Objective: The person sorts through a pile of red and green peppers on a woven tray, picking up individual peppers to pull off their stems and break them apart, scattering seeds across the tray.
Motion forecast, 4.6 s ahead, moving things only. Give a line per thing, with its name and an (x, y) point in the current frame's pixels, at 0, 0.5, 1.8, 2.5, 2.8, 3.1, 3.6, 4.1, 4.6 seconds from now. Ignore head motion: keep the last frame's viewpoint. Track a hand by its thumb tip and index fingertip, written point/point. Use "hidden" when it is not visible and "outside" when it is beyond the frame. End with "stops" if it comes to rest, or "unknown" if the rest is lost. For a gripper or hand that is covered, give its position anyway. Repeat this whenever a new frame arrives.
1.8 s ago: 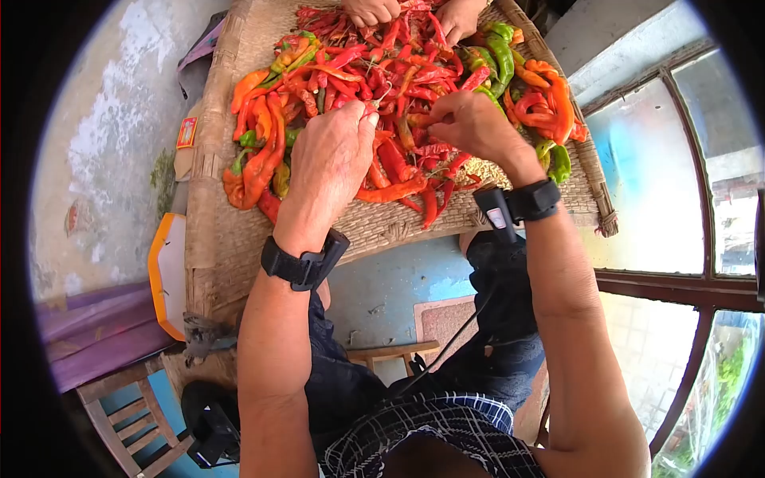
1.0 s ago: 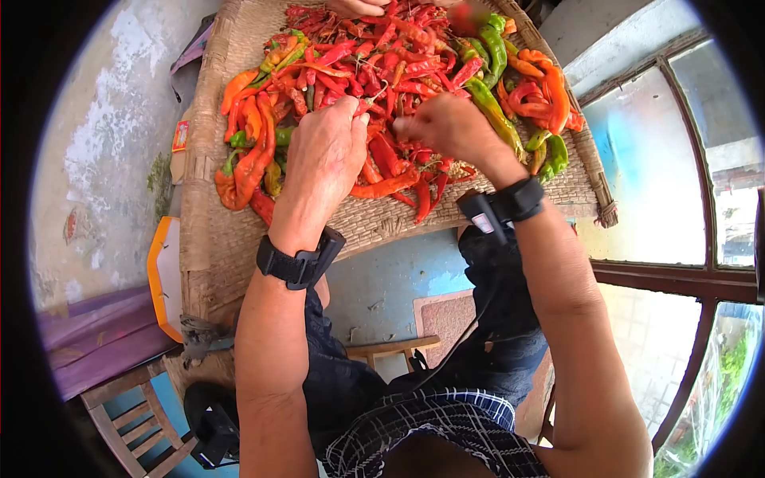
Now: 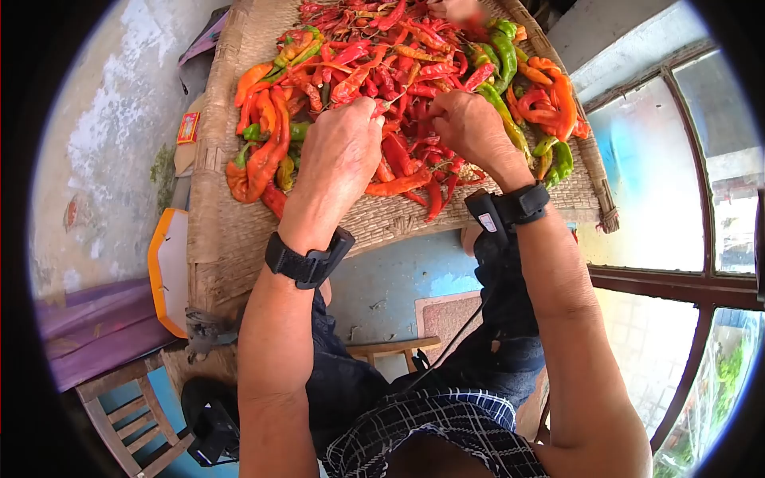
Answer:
tapered red pepper: (457, 165) (457, 165) (457, 165) (457, 165) (457, 165) (463, 161) (471, 157) (487, 99) hidden
curved red pepper: (434, 200) (434, 200) (434, 200) (434, 200) (434, 200) (434, 200) (434, 200) (434, 200) (420, 190)
right hand: (441, 121)/(440, 109) (434, 108)/(438, 94) (449, 148)/(447, 139) (452, 140)/(457, 135) (460, 85)/(465, 70) (441, 149)/(437, 139) (472, 145)/(460, 132) (471, 94)/(467, 78) (436, 185)/(426, 175)

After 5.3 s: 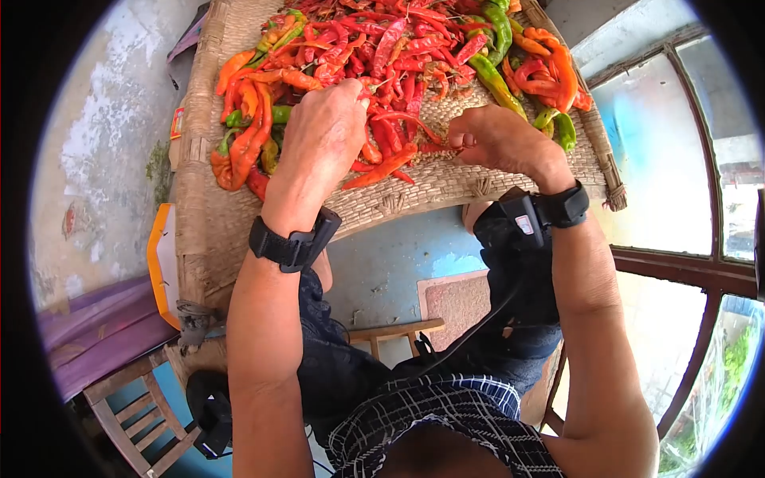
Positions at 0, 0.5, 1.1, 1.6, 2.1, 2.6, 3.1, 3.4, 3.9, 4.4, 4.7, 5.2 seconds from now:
long orange-red pepper: (384, 170) (384, 170) (384, 170) (384, 170) (384, 170) (384, 170) (384, 170) (384, 170) (384, 170) (384, 170) (410, 156) (459, 101)
left hand: (365, 99)/(354, 101) (361, 102)/(352, 104) (351, 92)/(356, 77) (355, 79)/(351, 69) (361, 129)/(351, 94) (359, 90)/(349, 77) (403, 92)/(390, 90) (377, 79)/(373, 82) (402, 94)/(400, 89) (372, 117)/(357, 105) (378, 134)/(359, 97) (376, 127)/(375, 110)
right hand: (462, 155)/(460, 143) (450, 67)/(456, 57) (440, 36)/(442, 34) (388, 112)/(390, 108) (389, 147)/(409, 137) (431, 95)/(432, 89) (402, 117)/(404, 103) (454, 101)/(458, 98) (411, 130)/(410, 119) (412, 174)/(412, 153) (407, 165)/(411, 157) (439, 87)/(444, 99)

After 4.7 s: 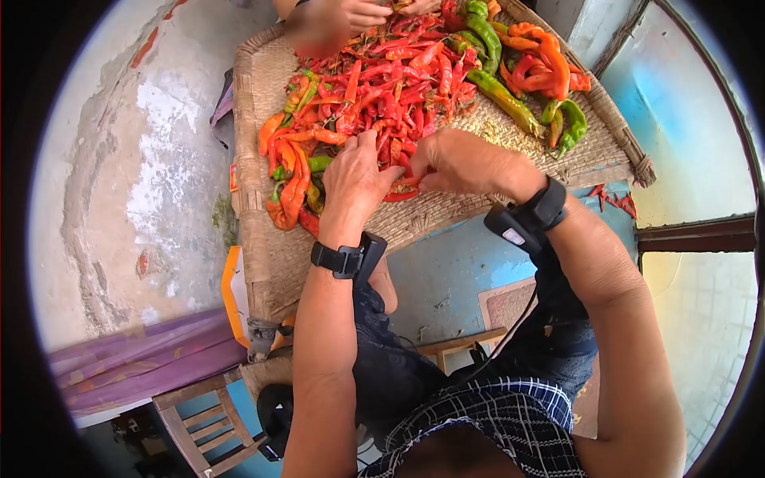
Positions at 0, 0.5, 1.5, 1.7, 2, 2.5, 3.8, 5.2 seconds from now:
long orange-red pepper: (409, 182) (439, 124) (422, 92) (422, 92) (422, 92) (422, 92) (422, 92) hidden
left hand: (396, 165)/(372, 138) (391, 160)/(388, 146) (380, 134)/(382, 130) (381, 136)/(382, 134) (387, 131)/(387, 125) (384, 135)/(384, 130) (364, 148)/(361, 139) (348, 188)/(340, 186)
right hand: (424, 187)/(427, 180) (429, 114)/(439, 123) (421, 130)/(439, 138) (423, 83)/(432, 99) (397, 148)/(405, 146) (423, 45)/(424, 44) (433, 60)/(433, 64) (532, 137)/(524, 119)

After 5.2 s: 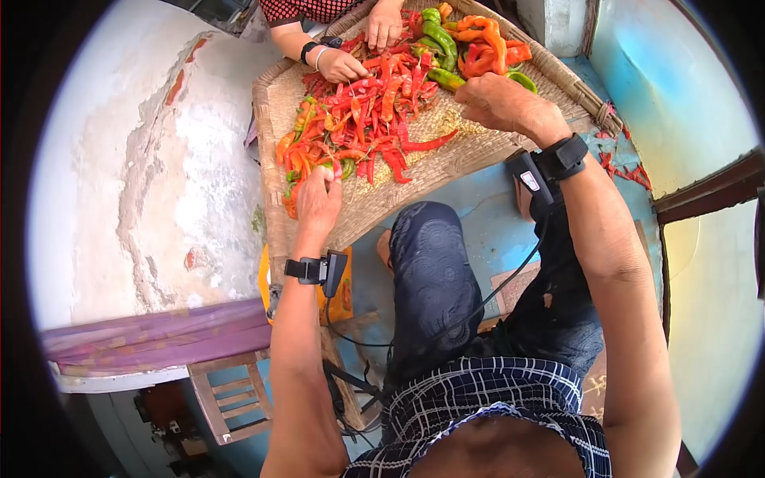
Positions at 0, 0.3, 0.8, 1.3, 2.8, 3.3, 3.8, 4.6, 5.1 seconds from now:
left hand: (337, 179)/(331, 179) (342, 161)/(340, 147) (345, 120)/(345, 125) (366, 106)/(372, 106) (367, 122)/(358, 116) (357, 103)/(362, 100) (352, 112)/(349, 104) (337, 108)/(334, 100) (340, 103)/(335, 86)
right hand: (469, 111)/(463, 99) (433, 127)/(427, 116) (420, 146)/(418, 140) (352, 102)/(374, 110) (375, 65)/(381, 44) (364, 122)/(370, 119) (398, 95)/(408, 94) (400, 99)/(407, 100) (363, 119)/(370, 117)

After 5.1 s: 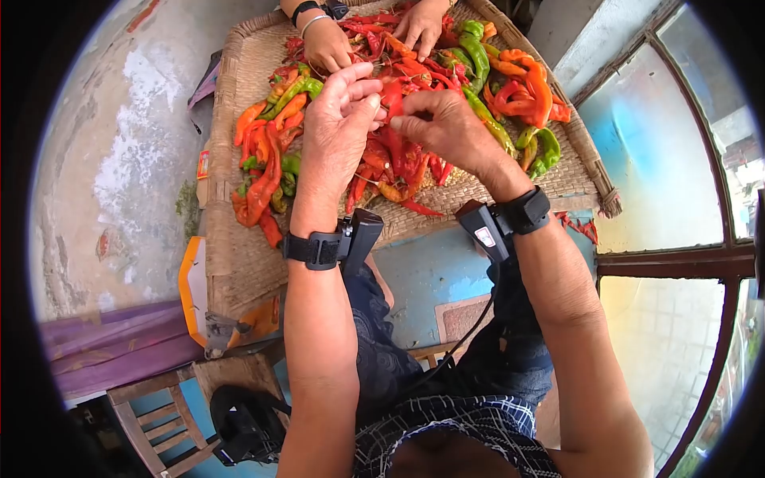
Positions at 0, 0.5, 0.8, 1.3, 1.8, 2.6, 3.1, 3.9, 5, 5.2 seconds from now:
glossy red pepper: hidden hidden hidden hidden hidden (439, 125) (390, 109) hidden hidden hidden
long thin red pepper: hidden hidden hidden hidden hidden (454, 161) (470, 145) hidden hidden hidden
left hand: (377, 95)/(373, 69) (391, 135)/(390, 119) (389, 105)/(385, 102) (384, 110)/(382, 114) (386, 93)/(387, 96) (445, 147)/(431, 113) (379, 113)/(382, 108) (375, 111)/(377, 105) (364, 107)/(364, 98) (361, 133)/(352, 129)
right hand: (393, 126)/(398, 126) (429, 74)/(434, 78) (432, 100)/(409, 76) (408, 127)/(404, 91) (410, 109)/(399, 83) (456, 124)/(462, 106) (458, 102)/(454, 100) (435, 77)/(431, 62) (413, 138)/(413, 140) (413, 74)/(418, 57)

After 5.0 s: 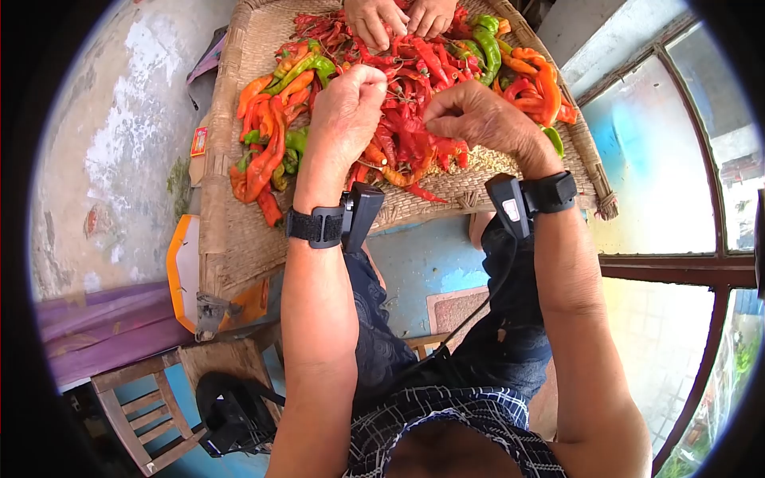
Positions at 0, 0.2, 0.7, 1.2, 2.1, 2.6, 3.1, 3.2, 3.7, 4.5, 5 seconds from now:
narrow red pepper: hidden hidden hidden hidden hidden hidden (401, 101) (404, 102) (393, 96) (387, 97) (389, 85)
left hand: (380, 88)/(380, 80) (373, 114)/(364, 110) (391, 124)/(384, 108) (387, 74)/(393, 69) (426, 120)/(434, 101) (412, 105)/(413, 92) (375, 104)/(374, 96) (378, 107)/(377, 99) (381, 107)/(369, 103) (385, 101)/(370, 103) (388, 93)/(380, 96)
right hand: (427, 124)/(426, 125) (435, 60)/(440, 45) (445, 119)/(439, 93) (493, 47)/(480, 47) (442, 81)/(436, 88) (448, 74)/(436, 82) (463, 132)/(465, 126) (464, 98)/(468, 83) (427, 115)/(440, 114) (430, 120)/(448, 118) (438, 81)/(447, 70)

